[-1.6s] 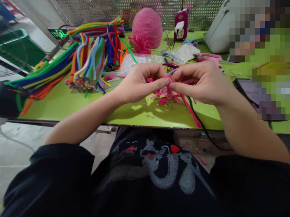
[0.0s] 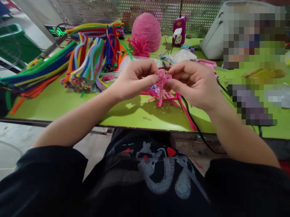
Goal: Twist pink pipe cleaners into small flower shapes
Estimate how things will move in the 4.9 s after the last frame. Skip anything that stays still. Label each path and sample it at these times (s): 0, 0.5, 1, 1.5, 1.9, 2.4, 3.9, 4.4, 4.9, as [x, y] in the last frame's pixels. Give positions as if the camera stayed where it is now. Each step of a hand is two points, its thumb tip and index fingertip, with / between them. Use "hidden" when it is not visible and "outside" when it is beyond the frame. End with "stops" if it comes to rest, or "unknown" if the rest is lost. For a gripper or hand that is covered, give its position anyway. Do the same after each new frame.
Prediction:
pink pipe cleaner flower: [163, 79] [162, 79] [162, 78] [162, 78] [162, 78] [161, 80] [172, 72] [174, 72] [173, 74]
left hand: [167, 80]/[153, 83] [171, 86]/[159, 86] [171, 83]/[157, 86] [174, 82]/[156, 83] [167, 83]/[161, 82] [166, 82]/[158, 84] [172, 74]/[159, 82] [173, 71]/[161, 80] [172, 78]/[157, 85]
right hand: [164, 86]/[164, 79] [163, 90]/[162, 83] [165, 88]/[165, 84] [169, 80]/[170, 77] [165, 78]/[168, 83] [162, 78]/[167, 86] [169, 72]/[173, 78] [168, 70]/[172, 79] [169, 73]/[175, 82]

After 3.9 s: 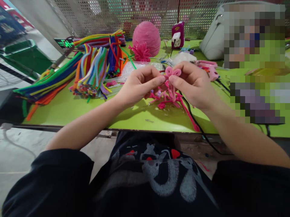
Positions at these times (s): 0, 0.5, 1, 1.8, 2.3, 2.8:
pink pipe cleaner flower: [171, 76] [173, 76] [172, 78] [164, 78] [146, 76] [146, 76]
left hand: [171, 78]/[159, 85] [171, 75]/[161, 83] [171, 81]/[158, 88] [153, 61]/[161, 73] [149, 76]/[148, 73] [149, 76]/[148, 72]
right hand: [167, 76]/[172, 81] [167, 75]/[171, 83] [168, 77]/[174, 85] [160, 85]/[166, 85] [223, 45]/[237, 35] [218, 38]/[212, 39]

